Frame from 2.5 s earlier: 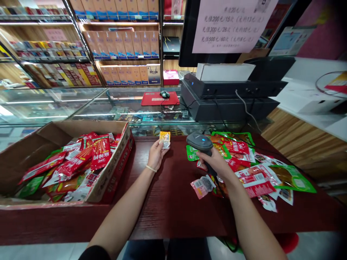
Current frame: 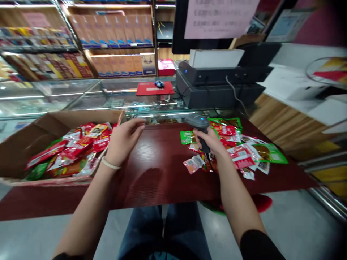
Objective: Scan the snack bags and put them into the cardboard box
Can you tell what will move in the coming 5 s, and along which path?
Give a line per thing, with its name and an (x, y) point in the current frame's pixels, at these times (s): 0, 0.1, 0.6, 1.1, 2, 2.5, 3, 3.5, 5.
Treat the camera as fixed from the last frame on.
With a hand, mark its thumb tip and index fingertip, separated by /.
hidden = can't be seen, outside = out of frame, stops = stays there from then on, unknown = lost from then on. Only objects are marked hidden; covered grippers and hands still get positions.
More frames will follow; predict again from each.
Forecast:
gray handheld barcode scanner: (198, 124) (204, 123) (221, 118) (217, 118) (181, 133) (177, 138) (181, 131) (185, 127) (300, 180)
small pink and white snack packet: (194, 164) (194, 164) (197, 163) (183, 144) (151, 128) (151, 129) (156, 129) (92, 108) hidden
left hand: (143, 128)/(145, 122) (166, 134)/(168, 130) (201, 160)/(197, 155) (187, 142)/(186, 138) (148, 128)/(150, 125) (146, 127)/(151, 123) (156, 127)/(155, 125) (91, 107)/(94, 102) (239, 167)/(237, 153)
right hand: (194, 132)/(196, 132) (198, 130)/(200, 131) (214, 124)/(217, 127) (210, 124)/(213, 126) (177, 140)/(182, 141) (175, 145)/(178, 145) (178, 139)/(183, 139) (179, 135)/(186, 138) (286, 182)/(285, 187)

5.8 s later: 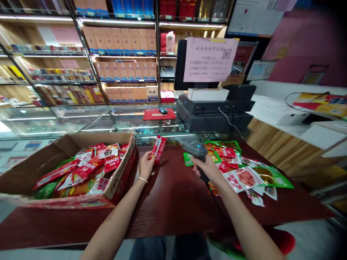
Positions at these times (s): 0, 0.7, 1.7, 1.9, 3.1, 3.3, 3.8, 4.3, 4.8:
gray handheld barcode scanner: (195, 150) (182, 155) (182, 154) (182, 153) (236, 140) (234, 140) (214, 140) (188, 153) (190, 151)
long red snack packet: (158, 149) (158, 150) (83, 142) hidden hidden hidden hidden hidden hidden
green-edged snack bag with brown filling: (206, 157) (206, 157) (206, 157) (206, 157) (205, 156) (203, 155) (169, 154) stops
left hand: (157, 155)/(156, 152) (154, 156)/(155, 153) (85, 149)/(81, 138) (84, 153)/(85, 145) (203, 164)/(205, 154) (197, 160)/(202, 154) (172, 155)/(169, 152) stops
right hand: (191, 157)/(195, 159) (179, 163)/(182, 162) (178, 162)/(183, 165) (178, 162)/(183, 168) (229, 143)/(230, 146) (227, 144)/(228, 147) (207, 146)/(209, 150) (186, 160)/(188, 159) (187, 158)/(191, 159)

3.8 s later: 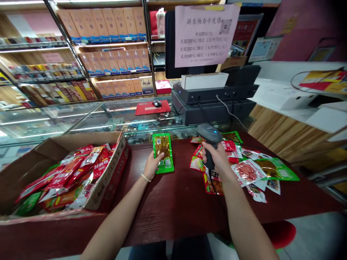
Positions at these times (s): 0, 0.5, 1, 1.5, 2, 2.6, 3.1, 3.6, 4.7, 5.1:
gray handheld barcode scanner: (210, 135) (182, 151) (183, 149) (189, 144) (187, 145) (217, 134) (267, 137) (264, 136) (178, 153) (180, 152)
green-edged snack bag with brown filling: (163, 152) (164, 152) (164, 151) (135, 133) (62, 157) hidden hidden hidden hidden hidden
small red and orange snack packet: (197, 140) (197, 140) (197, 140) (197, 140) (197, 140) (197, 140) (197, 140) (197, 140) (159, 148) (159, 148)
left hand: (164, 153)/(162, 149) (165, 155)/(161, 151) (164, 154)/(161, 151) (132, 143)/(130, 138) (38, 153)/(16, 143) (145, 138)/(147, 131) (206, 144)/(211, 139) (202, 142)/(205, 139) (159, 151)/(156, 149) (159, 152)/(157, 149)
right hand: (202, 143)/(205, 146) (179, 160)/(182, 157) (180, 157)/(185, 157) (182, 153)/(188, 159) (181, 155)/(185, 156) (209, 141)/(213, 143) (255, 141)/(257, 145) (252, 139)/(253, 143) (176, 161)/(180, 155) (176, 161)/(181, 160)

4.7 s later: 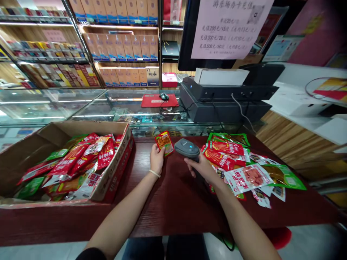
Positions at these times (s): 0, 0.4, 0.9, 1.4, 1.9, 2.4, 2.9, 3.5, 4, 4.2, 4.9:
gray handheld barcode scanner: (188, 151) (189, 150) (196, 147) (196, 147) (192, 148) (226, 139) (275, 143) (288, 147) (247, 136) (221, 137) (191, 148)
small red and orange snack packet: (164, 143) (165, 143) (165, 144) (108, 118) hidden hidden hidden hidden hidden hidden hidden
long red snack packet: (227, 147) (227, 147) (227, 147) (227, 147) (227, 147) (227, 147) (227, 147) (238, 150) (170, 143) (163, 143) (153, 138)
left hand: (165, 147)/(162, 144) (166, 147)/(163, 144) (165, 146)/(163, 144) (91, 125)/(91, 121) (70, 134)/(72, 128) (179, 138)/(180, 133) (228, 153)/(234, 148) (227, 149)/(236, 144) (168, 138)/(170, 137) (164, 141)/(167, 138) (160, 141)/(156, 142)
right hand: (185, 159)/(188, 154) (185, 159)/(190, 159) (190, 155)/(192, 156) (190, 156)/(190, 155) (186, 156)/(186, 155) (220, 146)/(222, 149) (262, 146)/(264, 152) (276, 147)/(275, 151) (236, 142)/(236, 149) (214, 144)/(213, 147) (188, 155)/(192, 154)

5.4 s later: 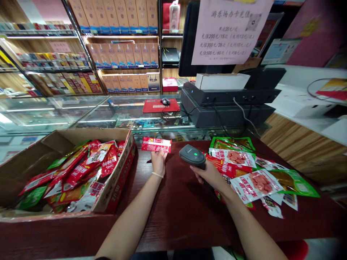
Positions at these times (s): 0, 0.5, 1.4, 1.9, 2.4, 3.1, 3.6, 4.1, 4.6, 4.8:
gray handheld barcode scanner: (193, 157) (202, 151) (199, 154) (277, 196) outside outside (208, 144) (190, 154) (191, 154) (193, 153)
white snack bag with meat picture: (256, 185) (256, 185) (256, 185) (263, 186) (270, 187) (230, 152) (166, 149) (168, 151) stops
left hand: (163, 147)/(159, 148) (168, 149)/(165, 149) (73, 157)/(78, 148) (204, 196)/(207, 184) (263, 203)/(261, 190) (228, 160)/(227, 158) (167, 152)/(166, 148) stops
right hand: (189, 167)/(194, 166) (196, 160)/(201, 165) (190, 164)/(192, 162) (265, 208)/(268, 210) (346, 242)/(340, 241) (322, 214)/(322, 230) (203, 154)/(203, 153) (188, 163)/(190, 157) (188, 163)/(192, 163) (188, 162)/(192, 162)

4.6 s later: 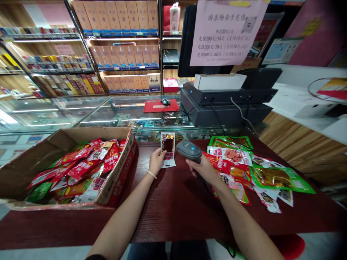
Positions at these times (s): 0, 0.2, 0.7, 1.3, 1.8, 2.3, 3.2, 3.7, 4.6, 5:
gray handheld barcode scanner: (189, 152) (191, 151) (194, 147) (175, 153) (215, 159) (277, 173) (221, 145) (196, 148) (191, 151) (195, 150)
white snack bag with meat picture: (168, 149) (168, 149) (139, 142) hidden hidden hidden hidden hidden hidden hidden
long red snack packet: (218, 163) (218, 163) (218, 163) (218, 163) (218, 163) (218, 163) (172, 147) (158, 143) (158, 143) (155, 135)
left hand: (167, 151)/(168, 150) (167, 151)/(167, 149) (140, 144)/(142, 138) (55, 153)/(59, 145) (143, 153)/(147, 145) (212, 165)/(217, 161) (169, 144)/(169, 145) (163, 146)/(160, 145) (163, 146)/(159, 145) (153, 142)/(153, 141)
right hand: (186, 160)/(190, 160) (186, 159)/(190, 159) (186, 158)/(192, 161) (166, 165)/(174, 167) (207, 171)/(210, 172) (269, 182)/(268, 184) (214, 153)/(214, 155) (191, 156)/(194, 158) (188, 159)/(192, 159) (190, 159)/(192, 162)

